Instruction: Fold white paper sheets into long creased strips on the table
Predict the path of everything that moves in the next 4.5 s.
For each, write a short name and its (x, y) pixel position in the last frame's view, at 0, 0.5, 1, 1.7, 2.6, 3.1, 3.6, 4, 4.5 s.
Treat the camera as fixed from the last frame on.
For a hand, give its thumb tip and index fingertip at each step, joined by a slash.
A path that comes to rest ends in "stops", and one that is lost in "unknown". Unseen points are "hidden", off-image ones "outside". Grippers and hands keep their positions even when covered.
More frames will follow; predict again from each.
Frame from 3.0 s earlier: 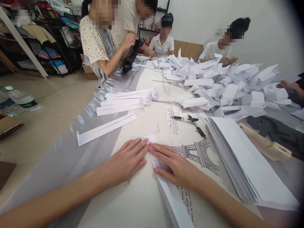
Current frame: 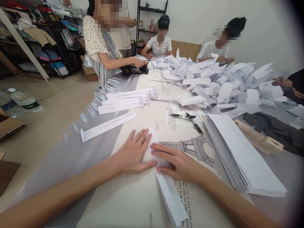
white folded paper strip: (161, 167) (152, 155) (153, 155) (152, 155) (152, 155) (152, 155) (154, 157) (151, 154) (153, 156)
left hand: (157, 164)/(153, 136) (148, 152)/(146, 128) (150, 161)/(147, 130) (151, 162)/(147, 136) (150, 160)/(147, 131) (150, 150)/(146, 128) (142, 144)/(138, 139) (137, 149)/(135, 146) (140, 157)/(136, 158)
right hand: (159, 168)/(151, 154) (153, 172)/(146, 149) (154, 171)/(146, 149) (154, 184)/(146, 153) (157, 195)/(147, 153) (161, 198)/(154, 182) (164, 178)/(174, 185) (165, 164)/(159, 149) (170, 161)/(169, 163)

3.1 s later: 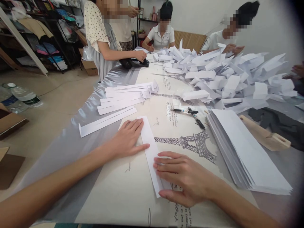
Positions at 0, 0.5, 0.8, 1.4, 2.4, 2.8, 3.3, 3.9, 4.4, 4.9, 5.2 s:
left hand: (150, 146)/(146, 123) (141, 140)/(137, 135) (136, 145)/(134, 141) (139, 153)/(135, 153) (141, 146)/(139, 146) (141, 147)/(140, 146) (141, 142)/(141, 147) (141, 141)/(141, 146) (140, 141)/(140, 145) (133, 143)/(132, 147) (130, 144)/(134, 147)
right hand: (160, 194)/(154, 178) (163, 174)/(174, 181) (165, 160)/(159, 145) (170, 157)/(169, 159) (164, 156)/(152, 151) (161, 153)/(151, 150) (161, 152)/(151, 150) (155, 148)/(146, 148) (156, 155)/(143, 152) (155, 156)/(143, 151) (155, 155)/(143, 150)

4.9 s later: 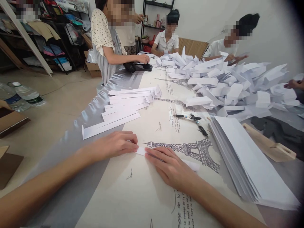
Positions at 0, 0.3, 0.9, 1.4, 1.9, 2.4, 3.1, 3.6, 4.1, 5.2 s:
white folded paper strip: (154, 155) (154, 154) (156, 153) (157, 154) (157, 155) (153, 148) (153, 150) stops
left hand: (136, 149)/(135, 153) (133, 150)/(136, 152) (136, 164)/(139, 149) (140, 188)/(142, 152) (142, 184)/(145, 152) (144, 151)/(137, 152) (149, 147)/(152, 148) (148, 148)/(156, 150) (147, 147)/(155, 150) (145, 158)/(161, 153)
right hand: (157, 163)/(146, 157) (158, 162)/(146, 156) (158, 163)/(146, 155) (159, 164)/(146, 155) (159, 163)/(144, 154) (169, 154)/(164, 152) (171, 153)/(166, 149) (170, 151)/(167, 151) (170, 150)/(167, 151) (181, 152)/(180, 154)

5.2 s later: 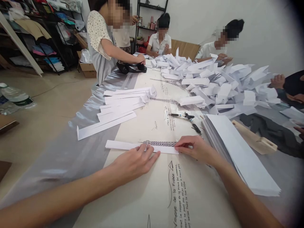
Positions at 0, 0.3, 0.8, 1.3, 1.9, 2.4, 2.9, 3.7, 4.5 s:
left hand: (142, 156)/(157, 151) (141, 157)/(158, 151) (143, 157)/(156, 151) (142, 157)/(157, 151) (140, 159)/(147, 152) (134, 150)/(140, 151) (135, 143)/(141, 144) (137, 145)/(135, 150) (135, 144)/(128, 152)
right hand: (177, 149)/(175, 151) (177, 148)/(177, 153) (179, 160)/(166, 157) (194, 159)/(179, 154) (173, 161)/(158, 154) (155, 150)/(156, 155) (156, 145)/(151, 146) (159, 149)/(156, 151) (169, 148)/(166, 151)

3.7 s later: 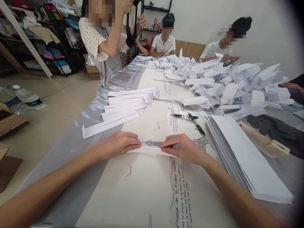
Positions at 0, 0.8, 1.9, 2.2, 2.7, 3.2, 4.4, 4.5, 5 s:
white folded paper strip: (151, 150) (154, 150) (154, 139) (153, 140) (153, 140) (155, 140) (156, 145) stops
left hand: (140, 144)/(138, 150) (138, 144)/(131, 151) (134, 138)/(136, 134) (134, 138)/(131, 140) (134, 140)/(139, 135) (134, 142)/(137, 141) (136, 143)/(145, 143) (137, 143)/(144, 143) (139, 148)/(146, 143)
right hand: (162, 149)/(158, 152) (171, 149)/(169, 151) (170, 144)/(164, 141) (170, 146)/(162, 139) (170, 146)/(160, 140) (172, 143)/(171, 147) (171, 152)/(157, 148) (171, 154)/(157, 148) (174, 155)/(159, 150)

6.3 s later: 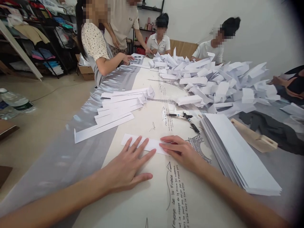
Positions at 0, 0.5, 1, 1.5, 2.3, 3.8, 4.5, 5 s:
left hand: (151, 177)/(156, 150) (153, 180)/(158, 151) (153, 178)/(157, 150) (152, 174)/(157, 150) (151, 178)/(159, 153) (129, 153)/(138, 150) (145, 173)/(152, 162) (146, 184)/(151, 162)
right hand: (167, 148)/(158, 147) (169, 153)/(160, 148) (170, 156)/(163, 154) (171, 158)/(163, 153) (174, 151)/(163, 149) (185, 145)/(172, 137) (162, 159)/(153, 146) (158, 182)/(152, 166)

